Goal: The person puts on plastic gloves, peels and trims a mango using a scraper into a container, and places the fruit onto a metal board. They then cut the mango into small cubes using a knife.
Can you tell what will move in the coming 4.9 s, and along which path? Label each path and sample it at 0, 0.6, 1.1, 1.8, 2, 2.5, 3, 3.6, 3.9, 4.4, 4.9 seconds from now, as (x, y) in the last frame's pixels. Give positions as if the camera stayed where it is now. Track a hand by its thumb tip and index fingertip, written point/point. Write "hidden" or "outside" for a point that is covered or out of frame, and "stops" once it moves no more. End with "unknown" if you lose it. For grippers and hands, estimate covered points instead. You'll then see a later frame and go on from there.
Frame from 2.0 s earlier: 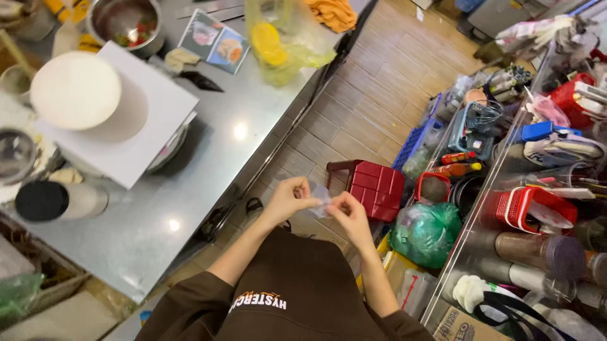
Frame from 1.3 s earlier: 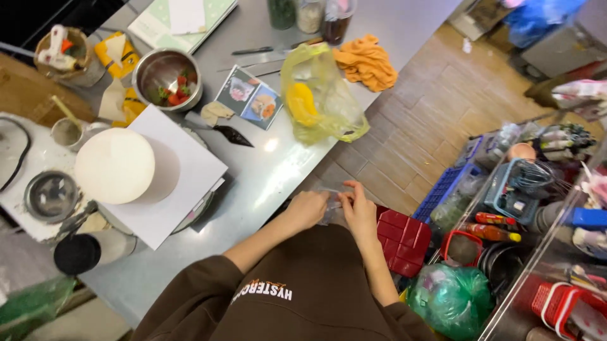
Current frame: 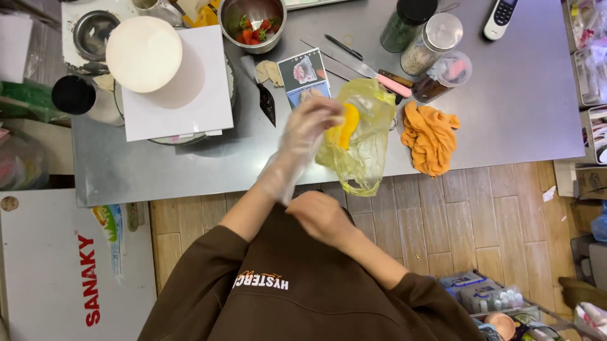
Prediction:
yellow plastic bag: (360, 137) (352, 145) (342, 157) (352, 149) (322, 149) (331, 155) (321, 115) (303, 51) stops
mango: (346, 125) (352, 119) (347, 124) (335, 145) (314, 148) (303, 150) (370, 153) stops
left hand: (326, 112)/(333, 105) (358, 149)/(364, 139) (296, 158)/(301, 145) (302, 143)/(304, 146) (273, 140)/(285, 151) (263, 119)/(282, 133) (347, 150)/(350, 104) (404, 328)/(455, 308) outside outside outside
right hand: (295, 212)/(291, 209) (355, 161)/(354, 148) (378, 156)/(382, 130) (378, 137)/(395, 117) (345, 151)/(355, 118) (378, 150)/(389, 129) (412, 247)/(422, 239) outside outside outside outside

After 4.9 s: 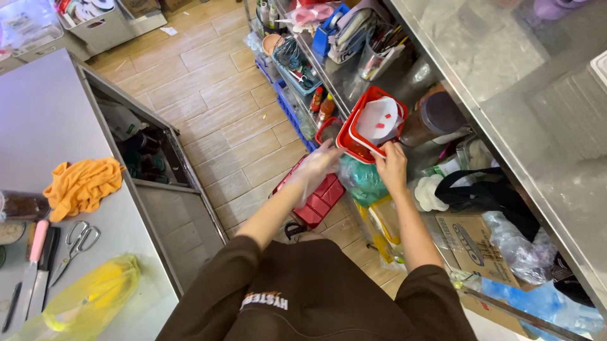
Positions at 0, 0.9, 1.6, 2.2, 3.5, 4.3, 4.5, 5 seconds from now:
yellow plastic bag: (83, 301) (83, 301) (83, 301) (28, 312) (143, 265) (128, 262) (140, 256) (133, 256)
mango: (100, 285) (100, 285) (100, 285) outside (82, 314) (97, 283) (100, 283) (94, 261)
red plastic basket: (360, 134) (300, 138) (172, 334) outside (70, 316) (100, 282) (112, 275) (107, 264)
red basket with white handles and scrapers: (377, 121) (419, 179) (344, 280) hidden hidden hidden hidden hidden
left hand: (342, 149)/(334, 141) (269, 151)/(266, 152) outside/(148, 340) outside (84, 339)/(68, 333) (109, 317)/(69, 324) (101, 323)/(82, 325) (91, 277)/(78, 267)
right hand: (372, 151)/(381, 152) (389, 193)/(398, 195) (202, 273)/(182, 236) outside (120, 271)/(100, 276) (67, 257)/(71, 259) (76, 246)/(89, 252) (98, 224)/(102, 223)

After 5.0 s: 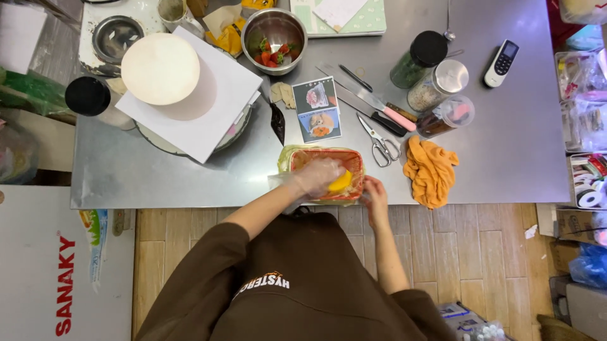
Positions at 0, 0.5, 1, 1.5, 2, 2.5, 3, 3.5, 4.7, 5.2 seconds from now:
yellow plastic bag: (321, 173) (330, 176) (327, 157) stops
mango: (339, 181) (328, 150) (236, 186) (34, 237) outside outside (227, 169) (237, 160) (287, 131) (288, 134)
red plastic basket: (327, 173) (337, 172) (328, 155) stops
black-handled cleaver knife: (372, 113) (372, 113) (372, 113) (372, 113) (372, 113) (372, 113) (372, 113) (372, 113) (340, 189) (272, 174)
left hand: (326, 183)/(339, 174) (331, 171)/(336, 133) (212, 171)/(236, 156) outside/(4, 199) outside outside (180, 176)/(194, 132) (214, 139)/(245, 142) (276, 115)/(290, 107) (283, 130)/(271, 112)
right hand: (368, 185)/(366, 180) (360, 182)/(365, 179) (349, 154)/(368, 139) (134, 24)/outside outside (212, 88)/(223, 86) (257, 158)/(240, 151) (311, 114)/(311, 94) (328, 191)/(348, 147) (292, 199)/(312, 157)

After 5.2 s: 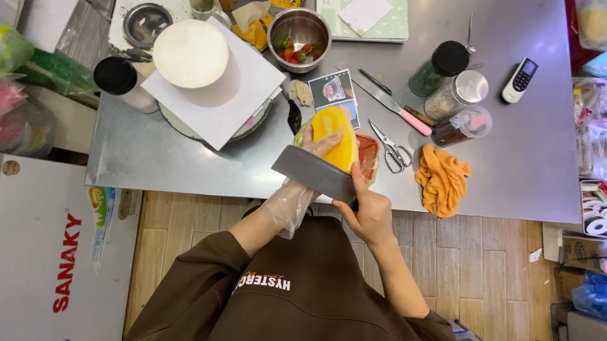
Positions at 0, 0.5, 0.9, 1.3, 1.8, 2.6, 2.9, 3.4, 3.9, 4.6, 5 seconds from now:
mango: (335, 139) (326, 146) (334, 140) (342, 144) (342, 149) (339, 159) (333, 166) (327, 180) (319, 195) (312, 204) (313, 212)
black-handled cleaver knife: (318, 175) (319, 192) (323, 181) (327, 176) (337, 164) (335, 172) (335, 175) (340, 177) (345, 185) (340, 178) (353, 185)
left hand: (336, 136)/(321, 117) (331, 146)/(325, 111) (338, 140)/(330, 105) (345, 146)/(342, 108) (339, 134)/(341, 113) (339, 157)/(342, 116) (344, 167)/(348, 120) (328, 187)/(350, 137) (321, 198)/(350, 147) (313, 204)/(344, 167) (314, 213)/(343, 182)
right hand: (333, 201)/(359, 163) (335, 214)/(351, 171) (337, 208)/(357, 171) (342, 201)/(360, 165) (349, 192)/(365, 159) (346, 198)/(369, 156) (350, 203)/(366, 160) (355, 207)/(367, 161) (357, 216)/(364, 165) (362, 214)/(347, 177) (377, 213)/(347, 181)

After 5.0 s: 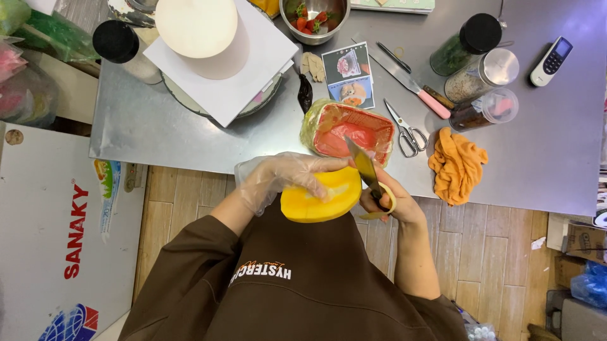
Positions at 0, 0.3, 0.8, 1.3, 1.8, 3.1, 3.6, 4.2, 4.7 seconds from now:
mango: (321, 195) (317, 196) (307, 199) (310, 207) (301, 152) (326, 134) (330, 139) (325, 149) (328, 154)
black-handled cleaver knife: (364, 169) (354, 170) (351, 184) (331, 186) (362, 102) (305, 179) (308, 175) (304, 159) (317, 152)
left hand: (322, 197)/(353, 165) (319, 199)/(352, 174) (308, 210)/(363, 172) (312, 204)/(359, 177) (293, 123)/(316, 130) (316, 110)/(328, 105) (324, 121)/(336, 108) (326, 128)/(330, 111) (334, 134)/(340, 114)
right hand: (388, 199)/(357, 164) (385, 196)/(359, 176) (380, 210)/(347, 176) (361, 207)/(347, 185) (376, 141)/(372, 113) (325, 202)/(343, 152) (331, 197)/(345, 158) (328, 187)/(337, 157) (337, 187)/(347, 148)

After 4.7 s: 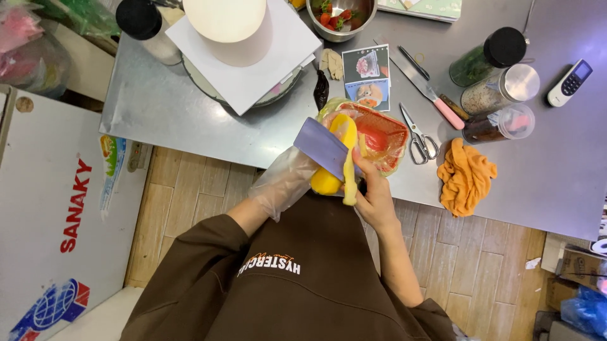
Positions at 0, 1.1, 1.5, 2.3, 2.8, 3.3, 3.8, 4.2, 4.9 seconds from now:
mango: (336, 153) (333, 169) (332, 174) (318, 159) (317, 143) (328, 139) (327, 138) (329, 139) (337, 144)
black-handled cleaver knife: (325, 151) (355, 140) (357, 145) (402, 112) (390, 119) (302, 177) (301, 176) (298, 186) (307, 185)
left hand: (345, 134)/(351, 115) (342, 142)/(360, 125) (343, 150)/(368, 132) (302, 125)/(354, 133) (303, 115)/(322, 123) (311, 107)/(346, 115) (310, 109)/(344, 109) (316, 116)/(351, 102) (328, 133)/(359, 92)
right hand: (342, 187)/(356, 148) (358, 186)/(363, 142) (367, 185)/(362, 143) (389, 151)/(402, 125) (383, 159)/(411, 129) (323, 199)/(345, 160) (322, 197)/(338, 161) (327, 204)/(338, 166) (336, 208)/(349, 167)

